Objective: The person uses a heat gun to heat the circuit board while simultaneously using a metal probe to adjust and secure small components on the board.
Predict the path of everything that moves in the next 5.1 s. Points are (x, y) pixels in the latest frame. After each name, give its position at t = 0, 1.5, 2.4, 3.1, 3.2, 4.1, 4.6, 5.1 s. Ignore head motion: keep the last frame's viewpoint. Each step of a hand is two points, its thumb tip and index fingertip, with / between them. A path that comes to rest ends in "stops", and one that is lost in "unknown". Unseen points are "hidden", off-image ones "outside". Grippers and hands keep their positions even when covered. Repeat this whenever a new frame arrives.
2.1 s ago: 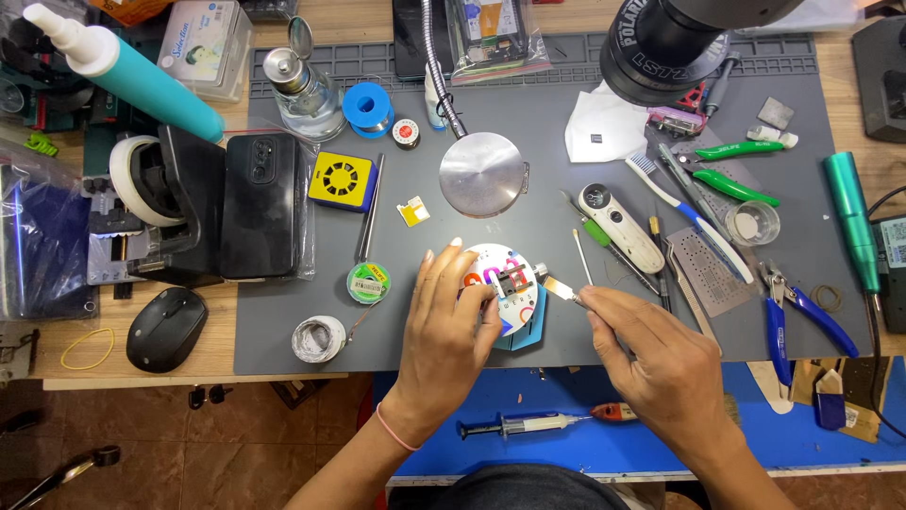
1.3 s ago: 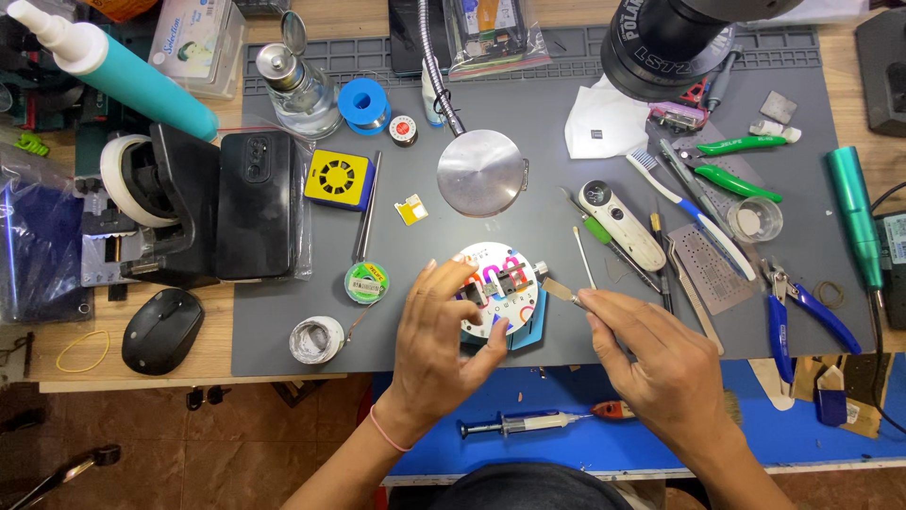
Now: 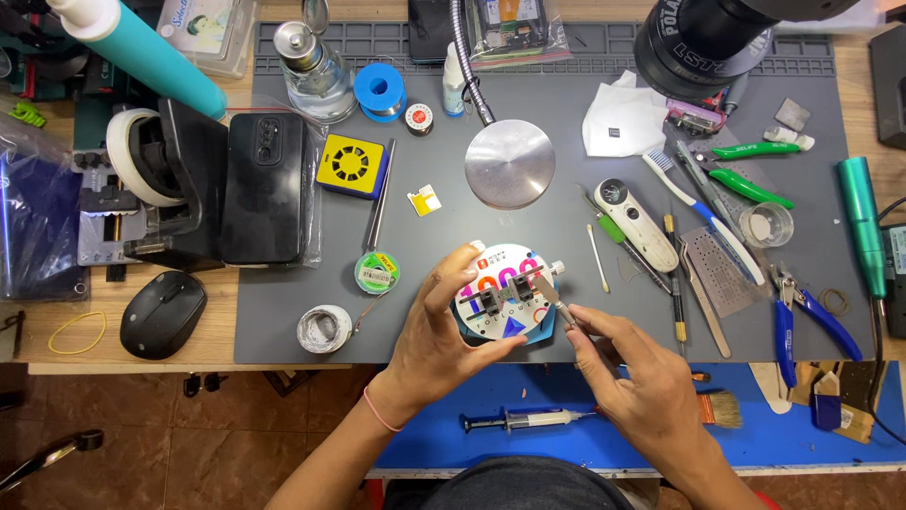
metal scalpel with flat blade: (569, 317) (592, 250) (604, 270) (608, 269) (613, 292) (576, 369) (575, 362) (574, 357)
left hand: (520, 338)/(473, 276) (522, 337)/(482, 255) (525, 343)/(485, 268) stops
right hand: (576, 343)/(574, 309) (554, 254)/(547, 267) (559, 273)/(554, 284) (567, 266)/(557, 269) (571, 279)/(559, 276) (551, 350)/(548, 330) (548, 343)/(547, 324) (544, 339)/(540, 322)

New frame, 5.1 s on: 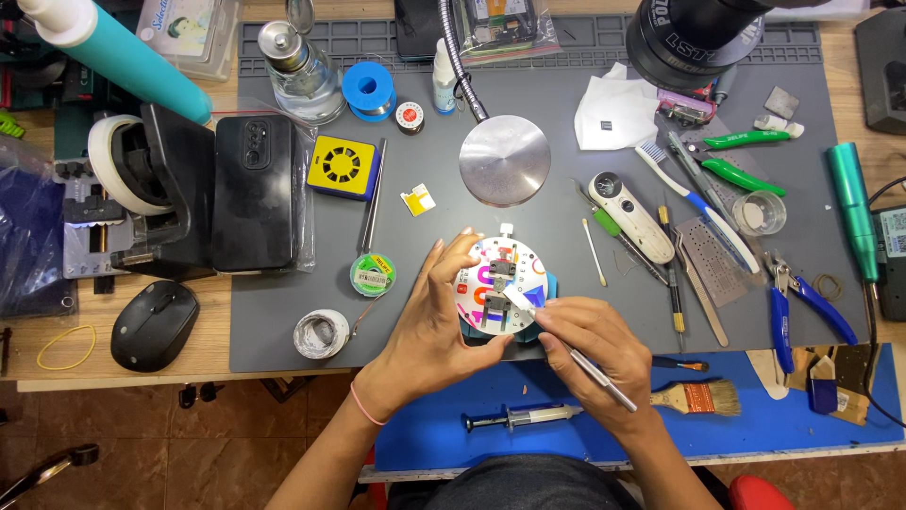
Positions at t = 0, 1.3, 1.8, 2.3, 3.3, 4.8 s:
metal scalpel with flat blade: (575, 354) (577, 345) (576, 344) (576, 342) (577, 340) (587, 319)
left hand: (505, 338)/(478, 263) (514, 340)/(473, 254) (513, 341)/(473, 253) (513, 339)/(475, 253) (513, 337)/(475, 255) (514, 336)/(491, 282)
right hand: (544, 337)/(540, 320) (548, 328)/(541, 312) (546, 327)/(539, 312) (546, 325)/(538, 310) (546, 325)/(538, 310) (556, 315)/(548, 302)

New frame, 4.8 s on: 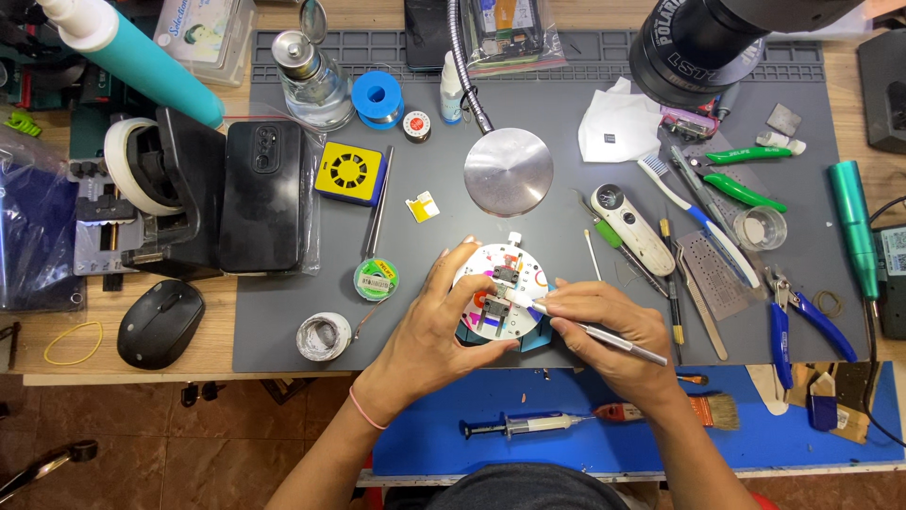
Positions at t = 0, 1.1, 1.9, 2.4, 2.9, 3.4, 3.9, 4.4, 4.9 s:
metal scalpel with flat blade: (586, 329) (590, 323) (634, 344) (570, 390) (564, 382) (580, 372) (564, 302) (574, 306) (559, 308)
left hand: (514, 344)/(491, 290) (514, 345)/(472, 285) (504, 354)/(475, 248) (524, 346)/(478, 254) (520, 343)/(505, 282) (520, 338)/(496, 269) (484, 291)/(484, 278) (492, 227)/(501, 228) (496, 229)/(488, 247)
right hand: (555, 324)/(548, 311) (551, 315)/(550, 305) (617, 337)/(611, 303) (550, 374)/(545, 345) (548, 369)/(545, 337) (561, 357)/(561, 325) (537, 294)/(529, 283) (547, 296)/(537, 294) (535, 303)/(525, 304)

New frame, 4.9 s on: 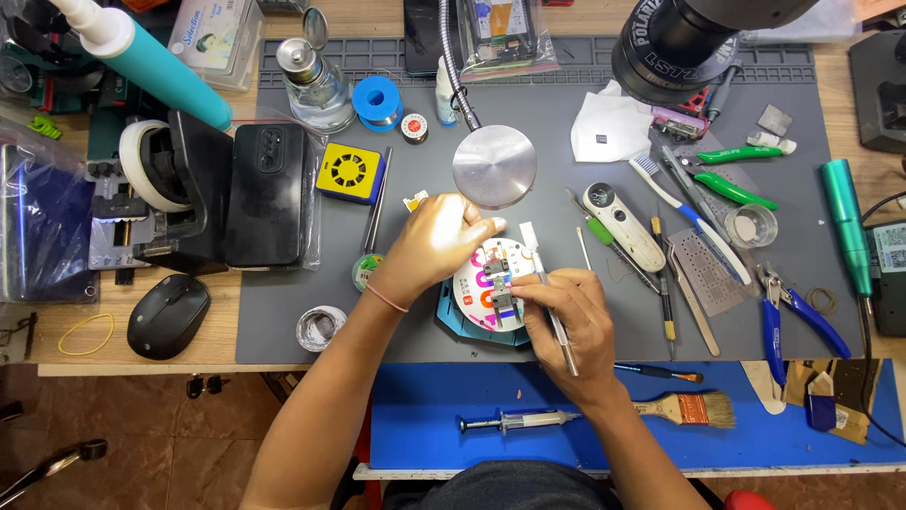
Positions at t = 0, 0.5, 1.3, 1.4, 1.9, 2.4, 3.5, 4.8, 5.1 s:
metal scalpel with flat blade: (549, 300) (538, 300) (547, 303) (558, 305) (566, 339) (533, 370) (557, 349) (533, 365) (529, 368)
left hand: (490, 225)/(483, 244) (485, 223)/(492, 227) (487, 219)/(493, 227) (486, 221)/(491, 229) (489, 225)/(492, 227) (489, 224)/(488, 240) (493, 222)/(485, 237) (495, 224)/(477, 241) (495, 223)/(475, 241)
right hand: (526, 295)/(516, 295) (522, 294)/(503, 297) (528, 296)/(512, 301) (536, 297)/(520, 301) (554, 328)/(547, 285) (522, 362)/(518, 335) (542, 343)/(536, 310) (523, 359)/(521, 338) (520, 359)/(515, 337)

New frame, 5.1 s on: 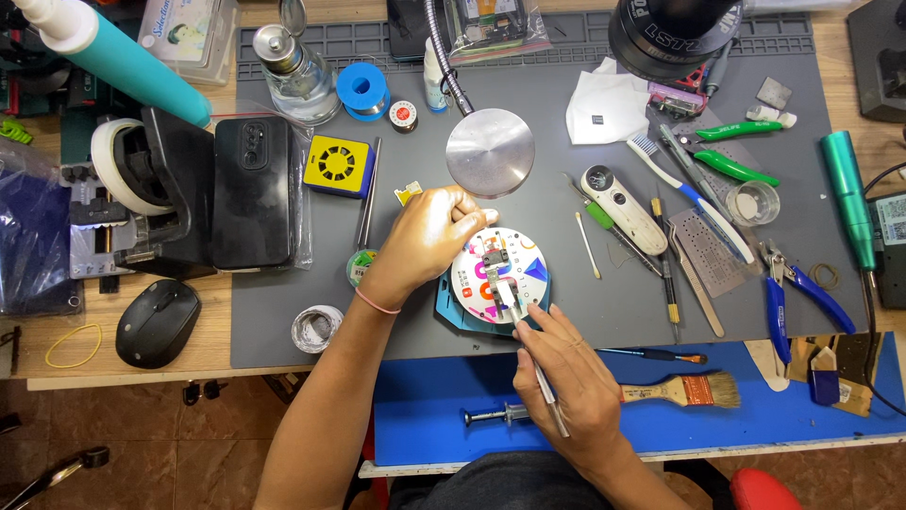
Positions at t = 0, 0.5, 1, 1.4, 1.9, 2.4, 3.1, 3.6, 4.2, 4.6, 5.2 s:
left hand: (492, 213)/(473, 233) (496, 214)/(478, 232) (494, 214)/(471, 231) (495, 214)/(474, 232) (496, 215)/(472, 234) (495, 214)/(472, 232) (495, 214)/(472, 232) (493, 215)/(476, 232) (479, 209)/(460, 235) (484, 211)/(447, 227) (485, 212)/(455, 233)

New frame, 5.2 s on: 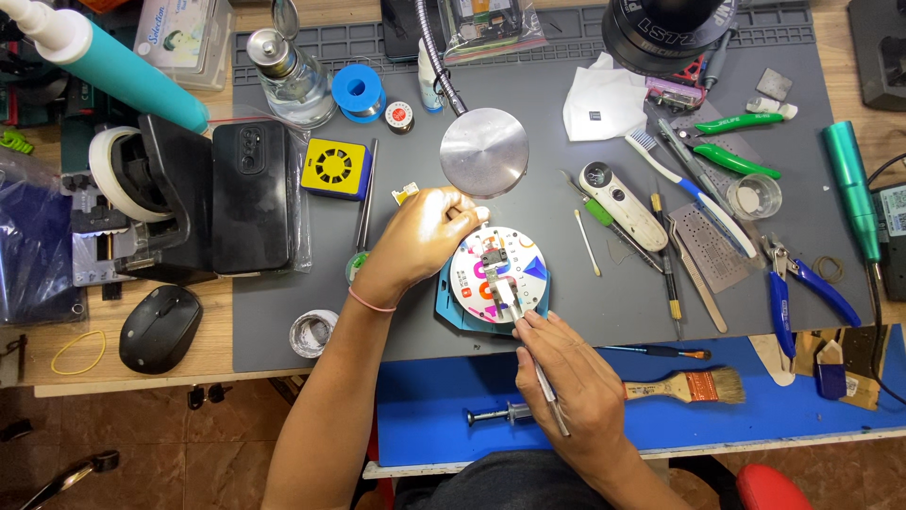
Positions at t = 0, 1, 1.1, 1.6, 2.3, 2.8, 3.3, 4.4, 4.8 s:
metal scalpel with flat blade: (532, 358) (528, 357) (529, 357) (529, 356) (532, 359) (530, 357) (528, 353) (602, 352) (596, 348)
left hand: (483, 211)/(453, 234) (482, 214)/(474, 235) (481, 214)/(473, 235) (481, 213)/(471, 234) (481, 214)/(473, 234) (482, 213)/(470, 235) (480, 214)/(464, 237) (467, 259)/(480, 222) (468, 259)/(454, 267)
right hand: (519, 353)/(518, 328) (519, 349)/(514, 328) (519, 349)/(515, 328) (519, 349)/(515, 328) (522, 355)/(516, 331) (520, 353)/(515, 328) (517, 349)/(515, 325) (590, 353)/(597, 324) (584, 349)/(590, 320)

